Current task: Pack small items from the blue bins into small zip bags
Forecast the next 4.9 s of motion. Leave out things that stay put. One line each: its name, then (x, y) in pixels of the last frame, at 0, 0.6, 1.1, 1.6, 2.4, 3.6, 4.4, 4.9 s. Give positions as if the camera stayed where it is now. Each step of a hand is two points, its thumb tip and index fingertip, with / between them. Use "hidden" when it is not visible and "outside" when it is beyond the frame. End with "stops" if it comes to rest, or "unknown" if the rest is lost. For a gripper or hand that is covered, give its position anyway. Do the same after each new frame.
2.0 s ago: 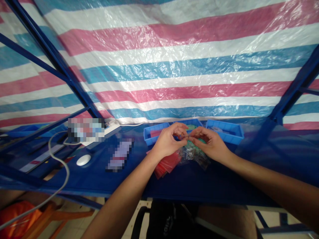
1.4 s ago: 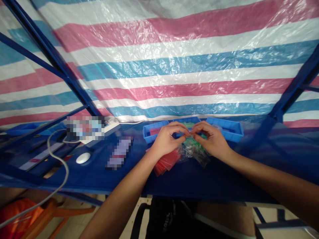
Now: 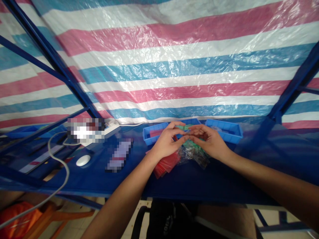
left hand: (189, 139)/(189, 138) (185, 139)/(186, 139) (187, 140)/(188, 140) (192, 142)/(192, 135) (183, 137)/(192, 135) (188, 138)/(188, 125) (191, 140)/(190, 127) (191, 141)/(190, 130)
right hand: (190, 138)/(190, 130) (189, 142)/(187, 137) (189, 141)/(188, 134) (192, 135)/(191, 129) (197, 131)/(196, 129) (190, 138)/(190, 130) (191, 143)/(190, 130) (190, 142)/(190, 130)

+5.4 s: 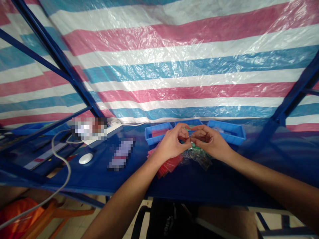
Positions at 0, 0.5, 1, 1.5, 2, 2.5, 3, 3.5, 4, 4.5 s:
left hand: (189, 142)/(191, 130) (193, 143)/(197, 138) (191, 139)/(192, 137) (196, 144)/(196, 133) (192, 137)/(191, 138) (194, 153)/(194, 138) (190, 150)/(192, 144) (182, 145)/(191, 144) (179, 145)/(190, 142) (180, 145)/(189, 140)
right hand: (192, 141)/(192, 132) (195, 135)/(198, 131) (197, 131)/(192, 135) (196, 133)/(198, 139) (194, 137)/(192, 132) (209, 126)/(204, 126) (203, 129)/(205, 128) (195, 139)/(191, 135) (194, 141)/(190, 139) (194, 141)/(190, 139)

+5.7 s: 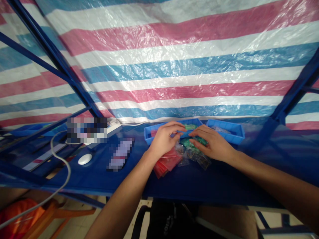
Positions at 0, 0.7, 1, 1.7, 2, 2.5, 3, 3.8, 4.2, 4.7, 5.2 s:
small clear zip bag: (179, 136) (192, 134) (189, 133) (190, 134) (192, 134) (190, 134) (194, 134) (192, 133) (192, 133) hidden hidden
left hand: (181, 133)/(188, 133) (193, 137)/(194, 126) (188, 134)/(190, 131) (190, 136)/(191, 136) (191, 137)/(193, 133) (189, 139)/(192, 131) (196, 143)/(196, 132) (188, 135)/(190, 135) (189, 136)/(191, 132) (196, 156)/(197, 144) (189, 148)/(192, 146)
right hand: (193, 142)/(189, 139) (191, 140)/(190, 138) (192, 137)/(190, 136) (193, 138)/(190, 133) (194, 139)/(192, 131) (192, 140)/(191, 132) (194, 134)/(197, 128) (196, 135)/(191, 134) (194, 136)/(194, 136) (214, 124)/(217, 124) (196, 138)/(193, 137)

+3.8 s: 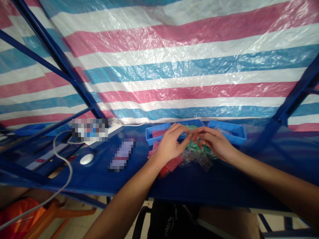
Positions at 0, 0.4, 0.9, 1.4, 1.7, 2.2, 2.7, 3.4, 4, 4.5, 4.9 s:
small clear zip bag: hidden hidden hidden (193, 150) (193, 147) (192, 135) (191, 135) (193, 132) (195, 134) (191, 134) (195, 135)
left hand: (190, 136)/(192, 136) (191, 137)/(193, 132) (197, 157)/(198, 145) (191, 149)/(194, 147) (186, 145)/(193, 145) (191, 138)/(192, 134) (189, 140)/(189, 131) (192, 137)/(189, 128) (194, 137)/(193, 132) (191, 136)/(192, 128) (196, 140)/(196, 132)
right hand: (198, 136)/(193, 135) (196, 136)/(196, 137) (216, 125)/(218, 125) (198, 139)/(194, 138) (195, 142)/(192, 140) (193, 139)/(192, 135) (193, 139)/(194, 133) (195, 137)/(197, 131) (194, 139)/(194, 133) (194, 139)/(195, 134) (195, 141)/(194, 132)

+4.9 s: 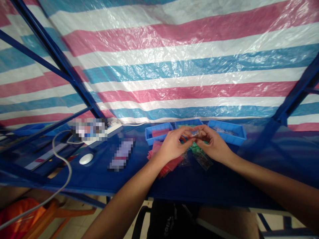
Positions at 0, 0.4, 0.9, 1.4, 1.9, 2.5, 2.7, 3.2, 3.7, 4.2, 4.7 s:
left hand: (195, 140)/(196, 132) (192, 143)/(193, 132) (188, 143)/(190, 135) (192, 141)/(191, 129) (189, 137)/(193, 137) (186, 136)/(194, 134) (193, 138)/(194, 134) (191, 135)/(191, 135) (192, 136)/(192, 130) (196, 158)/(200, 145) (189, 146)/(193, 144)
right hand: (195, 141)/(193, 132) (194, 143)/(191, 132) (193, 144)/(188, 133) (193, 141)/(191, 130) (195, 138)/(195, 137) (197, 134)/(194, 133) (197, 137)/(192, 137) (196, 135)/(195, 130) (198, 133)/(198, 131) (211, 127)/(214, 128) (200, 133)/(197, 132)

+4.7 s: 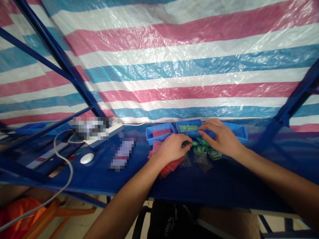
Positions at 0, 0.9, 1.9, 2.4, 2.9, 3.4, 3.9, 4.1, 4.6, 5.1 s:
left hand: (191, 146)/(194, 144) (193, 138)/(192, 133) (194, 136)/(190, 128) (193, 137)/(192, 128) (193, 136)/(192, 129) (195, 137)/(194, 132) (194, 136)/(192, 127) (194, 136)/(192, 128) (198, 143)/(197, 127) (193, 142)/(200, 139)
right hand: (201, 133)/(199, 132) (195, 138)/(195, 135) (194, 141)/(196, 135) (195, 139)/(195, 135) (194, 139)/(194, 136) (193, 141)/(194, 134) (196, 138)/(197, 132) (196, 137)/(197, 132) (197, 134)/(197, 128) (198, 133)/(196, 130)

